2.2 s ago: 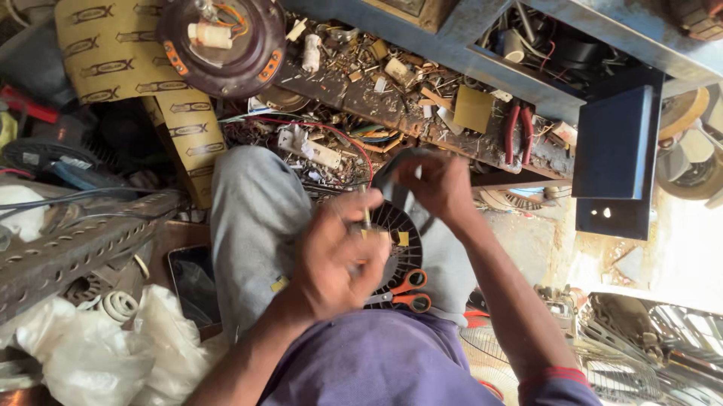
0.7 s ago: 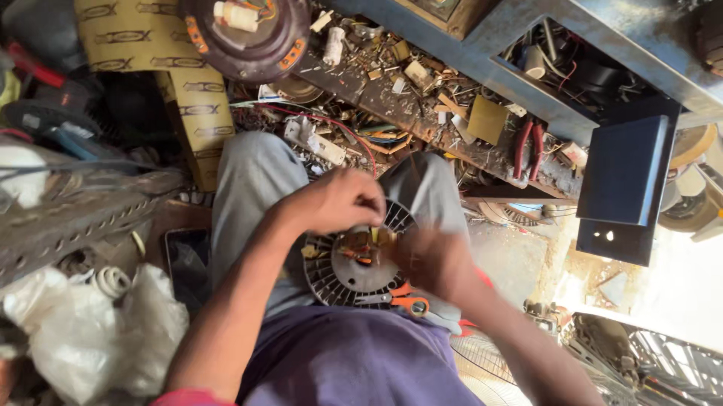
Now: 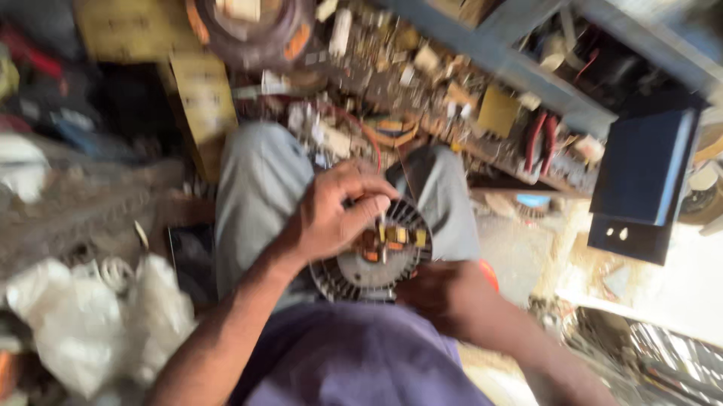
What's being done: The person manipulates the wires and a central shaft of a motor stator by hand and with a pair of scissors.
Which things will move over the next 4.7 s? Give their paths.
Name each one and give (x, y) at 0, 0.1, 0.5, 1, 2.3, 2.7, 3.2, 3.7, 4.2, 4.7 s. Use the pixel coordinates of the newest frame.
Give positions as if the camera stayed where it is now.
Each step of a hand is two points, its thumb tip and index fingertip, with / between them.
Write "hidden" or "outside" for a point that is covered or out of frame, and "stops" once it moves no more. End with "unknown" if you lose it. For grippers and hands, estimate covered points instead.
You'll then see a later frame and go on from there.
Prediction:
motor stator with central shaft: (382, 238) (387, 240) (369, 243) (378, 242) (361, 226) (372, 227) (380, 232) (377, 236) (373, 233) (386, 237)
thin copper winding wire: (398, 242) (431, 245) (385, 223) (398, 181) hidden hidden hidden hidden hidden hidden
left hand: (385, 205)/(392, 197) (395, 264)/(401, 255) (384, 224)/(385, 218) (396, 202)/(387, 192) (333, 209)/(342, 204) (346, 212)/(357, 205) (364, 216)/(376, 207) (352, 221)/(363, 212) (346, 222)/(358, 214) (351, 215)/(357, 202)
right hand: (416, 290)/(411, 285) (444, 254)/(439, 248) (408, 256)/(396, 241) (423, 185)/(420, 184) (417, 264)/(432, 252) (428, 262)/(434, 250) (437, 263)/(436, 252) (427, 273)/(405, 238) (427, 263)/(410, 246) (429, 258)/(418, 231)

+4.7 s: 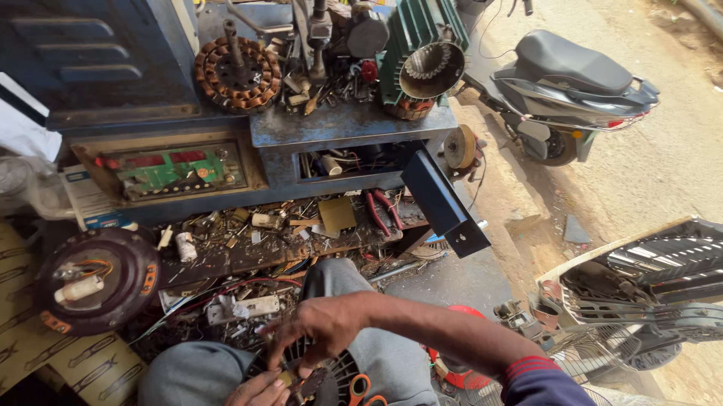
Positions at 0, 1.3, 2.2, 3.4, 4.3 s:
motor stator with central shaft: (294, 381) (269, 404) (254, 405) outside outside
thin copper winding wire: hidden (252, 332) outside outside (244, 354)
left hand: (275, 380)/(273, 365) (247, 358)/(246, 356) outside/(260, 401) (246, 405)/(248, 392) (233, 392)/(233, 386)
right hand: (305, 381)/(272, 373) (277, 334)/(272, 332) outside outside (256, 343)/(253, 339)

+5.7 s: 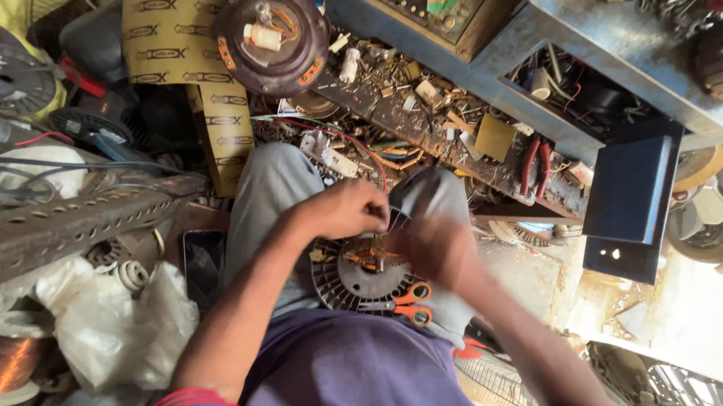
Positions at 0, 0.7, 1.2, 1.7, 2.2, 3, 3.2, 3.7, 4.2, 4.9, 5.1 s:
motor stator with central shaft: (368, 250) (378, 243) (380, 249) (395, 244) (387, 248) (388, 244) (388, 242) (391, 244) (384, 244) (389, 241) (379, 248)
thin copper winding wire: (387, 230) (384, 238) (409, 188) (409, 213) (425, 235) (425, 219) (411, 184) (411, 215) (430, 245) (419, 220) (409, 180)
left hand: (391, 225)/(384, 218) (375, 227)/(377, 224) (395, 203)/(390, 203) (402, 249)/(403, 246) (393, 272)/(401, 259) (396, 266)/(394, 262) (402, 225)/(402, 218) (390, 259)/(383, 252) (388, 257)/(392, 241) (396, 260)/(402, 249) (400, 201)/(394, 200)
right hand: (404, 236)/(409, 232) (399, 292)/(395, 291) (426, 188)/(430, 186) (407, 216)/(408, 207) (434, 241)/(438, 236) (430, 217)/(432, 214) (421, 189)/(417, 187) (417, 221)/(410, 214) (442, 249)/(443, 247) (425, 227)/(423, 217) (423, 188)/(423, 184)

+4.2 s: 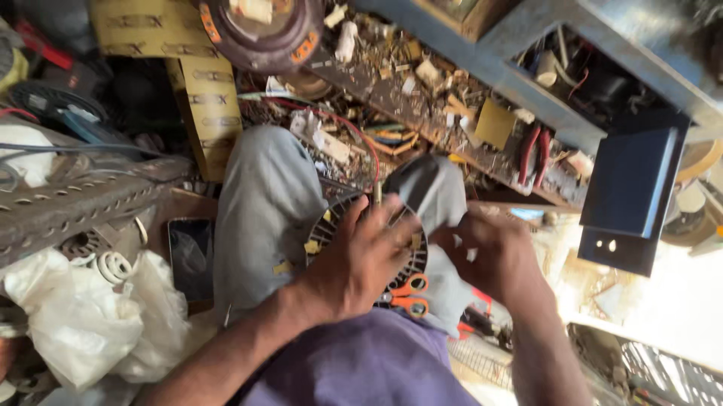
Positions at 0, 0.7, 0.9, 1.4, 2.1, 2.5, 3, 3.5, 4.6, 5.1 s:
thin copper winding wire: (430, 237) (419, 210) (411, 170) (413, 202) (412, 182) (429, 222) (419, 255) (387, 234) (396, 211) (408, 166)
left hand: (388, 253)/(393, 237) (398, 258)/(404, 247) (402, 193)/(395, 191) (403, 246)/(407, 245) (401, 191)/(397, 193) (401, 266)/(407, 255) (405, 246)/(412, 234) (384, 227)/(385, 221) (403, 212)/(385, 198) (403, 191)/(397, 189)
right hand: (443, 242)/(444, 239) (426, 217)/(424, 207) (426, 178)/(426, 173) (415, 204)/(411, 194) (414, 188)/(411, 183) (437, 225)/(437, 219) (434, 278)/(430, 274) (395, 275)/(396, 272) (401, 217)/(407, 217) (421, 190)/(416, 185)

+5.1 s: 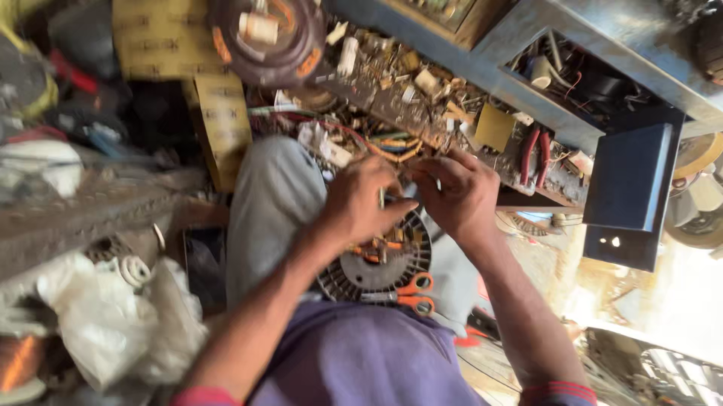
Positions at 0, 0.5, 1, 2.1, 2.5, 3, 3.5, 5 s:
motor stator with central shaft: (380, 244) (394, 244) (399, 237) (392, 243) (383, 239) (381, 247) (389, 244) (387, 234)
thin copper winding wire: (404, 173) (413, 194) (417, 210) (439, 240) (391, 232) (402, 200) (417, 184) (427, 255)
left hand: (399, 194)/(394, 193) (406, 234)/(408, 225) (400, 258)/(396, 248) (400, 269)/(405, 259) (389, 229)/(391, 221) (407, 204)/(389, 191) (409, 207)/(404, 207) (391, 237)/(405, 233)
right hand: (418, 195)/(414, 191) (413, 199)/(411, 188) (420, 216)/(422, 211) (452, 247)/(451, 246) (402, 272)/(403, 271) (420, 208)/(416, 201) (415, 194)/(415, 189) (446, 278)/(431, 265)

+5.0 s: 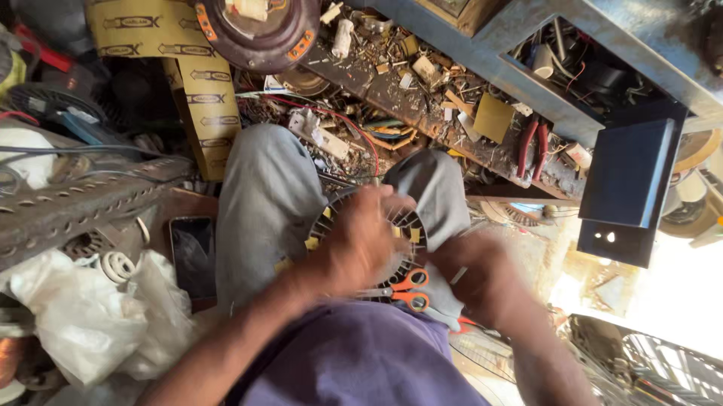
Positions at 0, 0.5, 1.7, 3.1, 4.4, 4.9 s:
thin copper winding wire: (424, 255) (389, 238) (381, 233) (390, 222) (391, 238) (396, 215)
left hand: (388, 238)/(402, 234) (382, 224)/(381, 220) (377, 222)/(376, 215) (388, 212)/(383, 203) (378, 213)/(377, 208) (397, 223)/(391, 212)
right hand: (444, 278)/(428, 265) (408, 279)/(408, 279) (388, 264)/(390, 261) (406, 228)/(415, 223) (399, 265)/(406, 267) (400, 218)/(400, 215)

